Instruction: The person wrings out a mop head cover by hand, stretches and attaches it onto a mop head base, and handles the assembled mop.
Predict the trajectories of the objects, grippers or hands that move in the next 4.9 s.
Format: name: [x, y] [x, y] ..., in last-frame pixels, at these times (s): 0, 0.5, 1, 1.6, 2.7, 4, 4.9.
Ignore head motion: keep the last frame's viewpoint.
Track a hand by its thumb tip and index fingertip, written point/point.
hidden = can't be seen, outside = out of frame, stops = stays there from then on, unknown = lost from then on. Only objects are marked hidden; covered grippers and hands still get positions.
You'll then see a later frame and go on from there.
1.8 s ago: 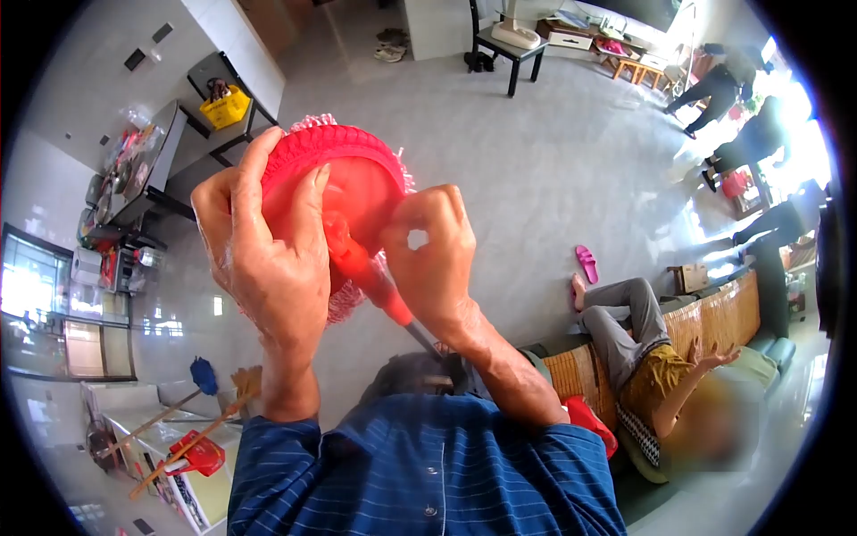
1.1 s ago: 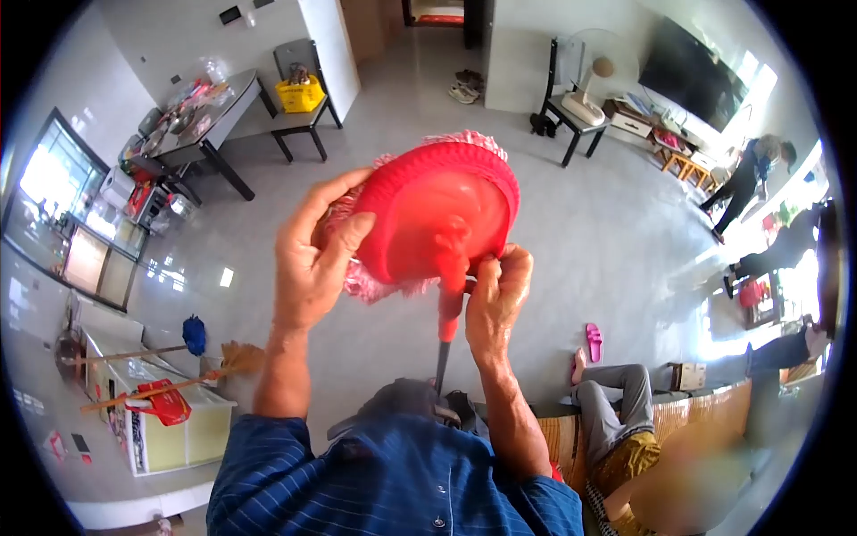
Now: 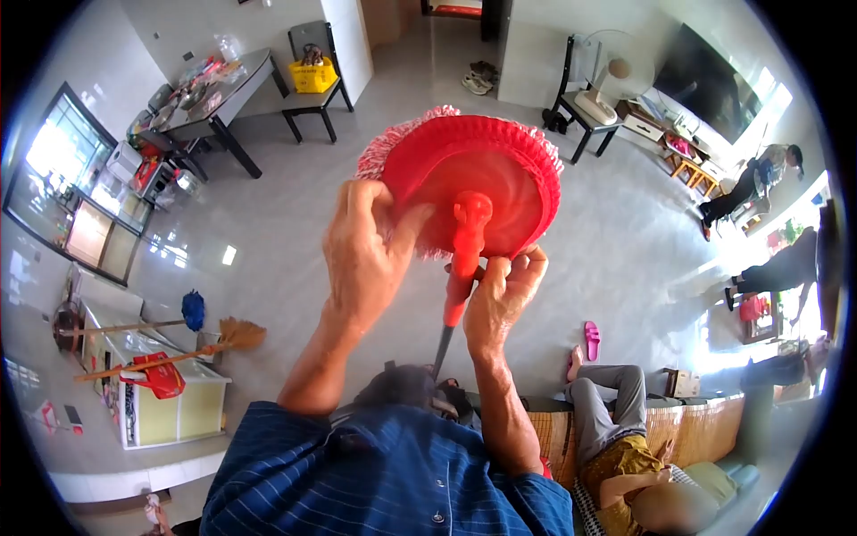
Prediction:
red mop with fringed round head: [469, 208] [467, 203] [461, 207] [456, 199] [479, 200] [489, 218] [504, 229]
left hand: [420, 208]/[385, 202] [399, 187]/[387, 178] [381, 178]/[372, 168] [395, 200]/[381, 183] [433, 240]/[434, 247] [487, 282]/[479, 255] [486, 179]/[476, 133]
right hand: [501, 255]/[514, 242] [496, 254]/[510, 242] [486, 261]/[506, 245] [491, 259]/[512, 245] [500, 264]/[527, 247] [484, 292]/[505, 268] [469, 281]/[538, 240]

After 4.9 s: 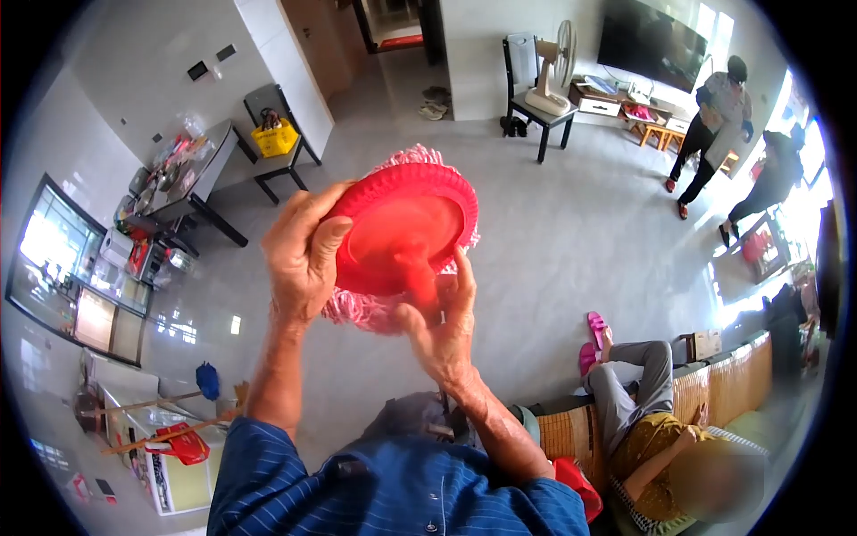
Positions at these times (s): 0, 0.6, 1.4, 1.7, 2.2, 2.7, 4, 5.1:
red mop with fringed round head: [404, 252] [375, 253] [348, 244] [348, 239] [346, 239] [337, 249] [496, 161] [536, 118]
left hand: [357, 217]/[344, 181] [328, 214]/[335, 181] [320, 218]/[316, 172] [311, 205]/[309, 170] [308, 209]/[301, 171] [304, 216]/[292, 177] [370, 230]/[386, 221] [392, 266]/[396, 271]
right hand: [397, 304]/[457, 252] [428, 210]/[436, 179] [392, 205]/[388, 198] [400, 214]/[412, 194] [389, 216]/[394, 208] [385, 348]/[400, 329] [438, 283]/[441, 299] [536, 191]/[533, 199]

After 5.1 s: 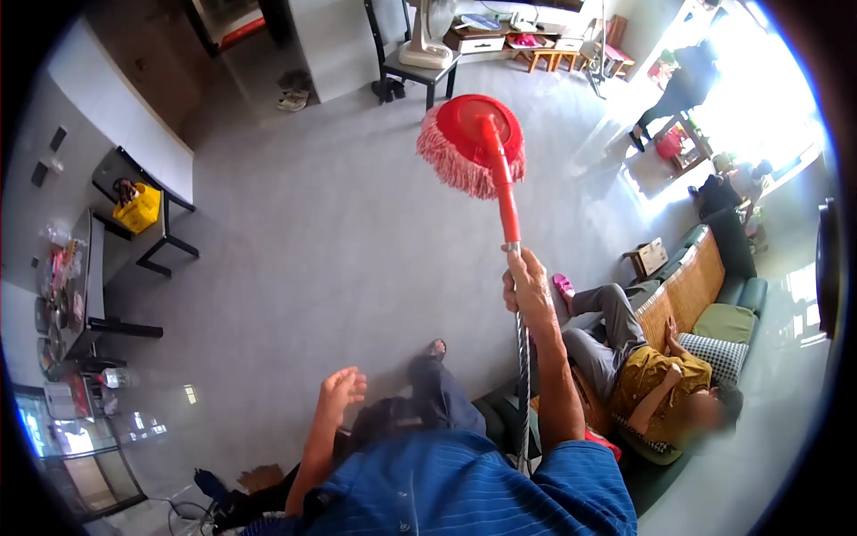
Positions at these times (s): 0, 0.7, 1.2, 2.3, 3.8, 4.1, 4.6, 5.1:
red mop with fringed round head: [485, 137] [442, 123] [450, 75] [490, 188] [450, 216] [459, 197] [481, 133] [442, 99]
left hand: [352, 371]/[357, 367] [418, 145]/[420, 144] [423, 89]/[426, 80] [493, 159]/[497, 167] [432, 204]/[426, 217] [444, 180]/[439, 195] [447, 83]/[459, 96] [431, 94]/[447, 97]
right hand: [512, 252]/[502, 254] [472, 210]/[458, 222] [446, 157]/[442, 160] [364, 226]/[339, 199] [325, 226]/[328, 240] [341, 227]/[352, 239] [403, 189]/[411, 192] [377, 151]/[392, 154]

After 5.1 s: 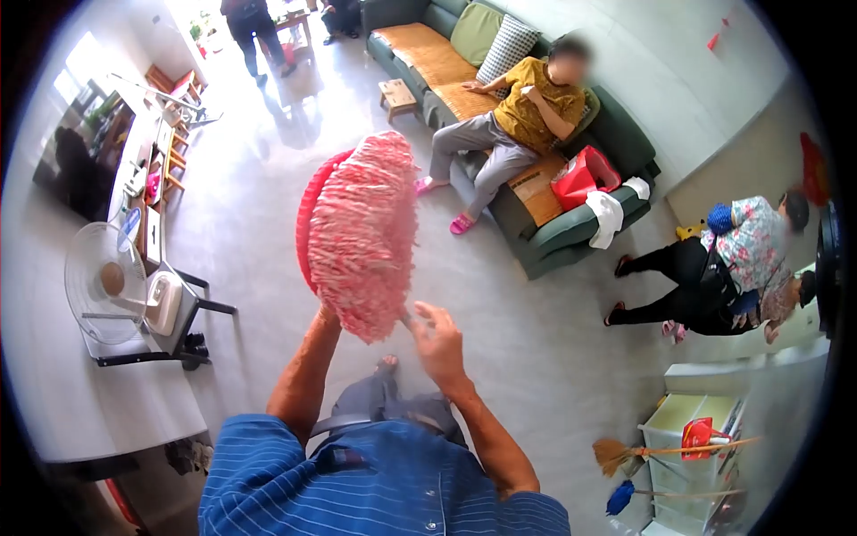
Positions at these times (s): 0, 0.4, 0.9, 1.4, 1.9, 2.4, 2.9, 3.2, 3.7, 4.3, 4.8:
red mop with fringed round head: [359, 237] [338, 280] [380, 236] [371, 212] [487, 132] [422, 149] [429, 167] [457, 149] [466, 154] [490, 159] [489, 155]
left hand: [350, 248]/[354, 231] [334, 272]/[340, 257] [364, 254]/[369, 242] [376, 220]/[379, 211] [421, 188]/[428, 179] [389, 148]/[395, 141] [396, 155]/[402, 147] [398, 164]/[403, 157] [388, 185]/[393, 179] [406, 185]/[412, 180] [421, 185]/[426, 180]
right hand: [413, 320]/[419, 302] [361, 329]/[369, 288] [432, 257]/[450, 207] [498, 261]/[514, 230] [540, 142]/[568, 73] [471, 253]/[486, 215] [530, 164]/[559, 121] [540, 143]/[578, 99] [571, 137]/[602, 96] [642, 124]/[660, 103] [559, 162]/[591, 116]

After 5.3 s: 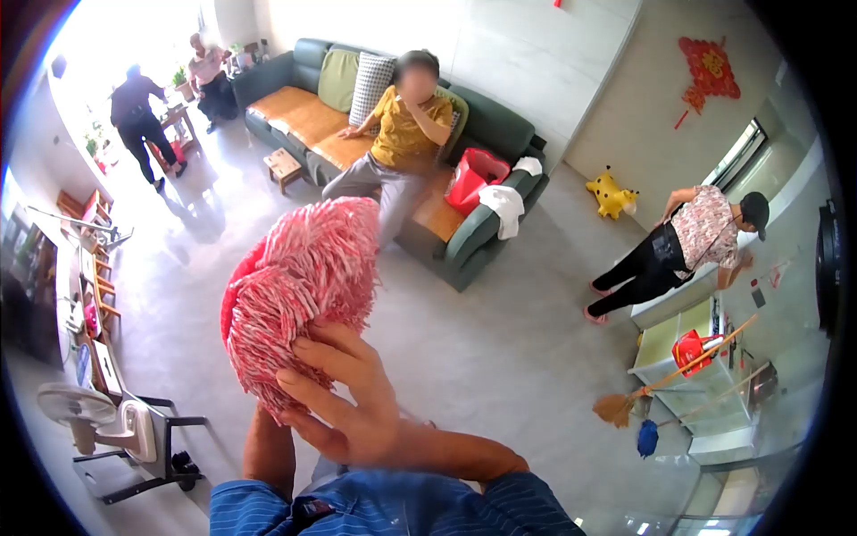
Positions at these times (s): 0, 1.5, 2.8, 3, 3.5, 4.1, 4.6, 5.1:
red mop with fringed round head: [300, 300] [426, 239] [410, 299] [404, 305] [412, 307] [421, 314] [407, 307] [394, 303]
left hand: [286, 314]/[291, 305] [309, 240]/[315, 227] [395, 267]/[406, 249] [352, 250]/[383, 250] [354, 250]/[378, 250] [370, 274]/[389, 283] [358, 319]/[379, 313] [346, 299]/[368, 294]
right hand: [292, 414]/[287, 361] [437, 419]/[444, 434] [439, 485]/[444, 491] [434, 481]/[440, 487] [438, 482]/[444, 489] [438, 489]/[443, 494] [436, 484]/[441, 491] [430, 481]/[437, 493]

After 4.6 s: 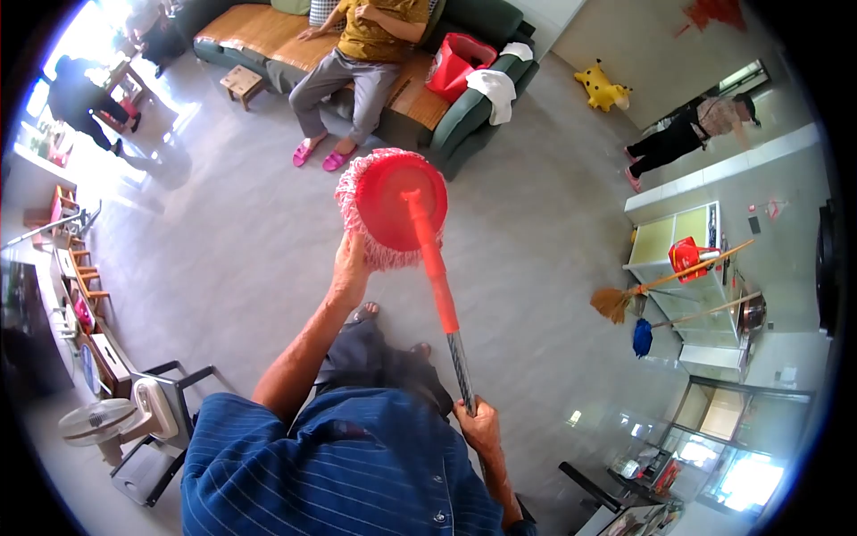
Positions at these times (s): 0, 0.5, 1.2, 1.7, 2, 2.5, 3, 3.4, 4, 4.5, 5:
red mop with fringed round head: [404, 206] [388, 203] [363, 232] [361, 236] [361, 246] [362, 262] [357, 260] [365, 249] [357, 238] [372, 236] [383, 231]
left hand: [350, 229]/[372, 217] [332, 208]/[357, 198] [321, 205]/[358, 193] [297, 195]/[341, 182] [286, 178]/[333, 166] [303, 220]/[346, 213] [284, 168]/[339, 161] [289, 209]/[325, 202] [328, 207]/[376, 203] [284, 180]/[331, 173] [313, 225]/[346, 218]
right hand: [458, 402]/[462, 409] [452, 401]/[460, 412] [453, 417]/[459, 418] [454, 423]/[460, 426] [456, 428]/[465, 431] [457, 432]/[463, 432] [453, 433]/[458, 432] [456, 429]/[461, 428] [453, 425]/[456, 425] [454, 426]/[453, 422] [455, 420]/[460, 422]

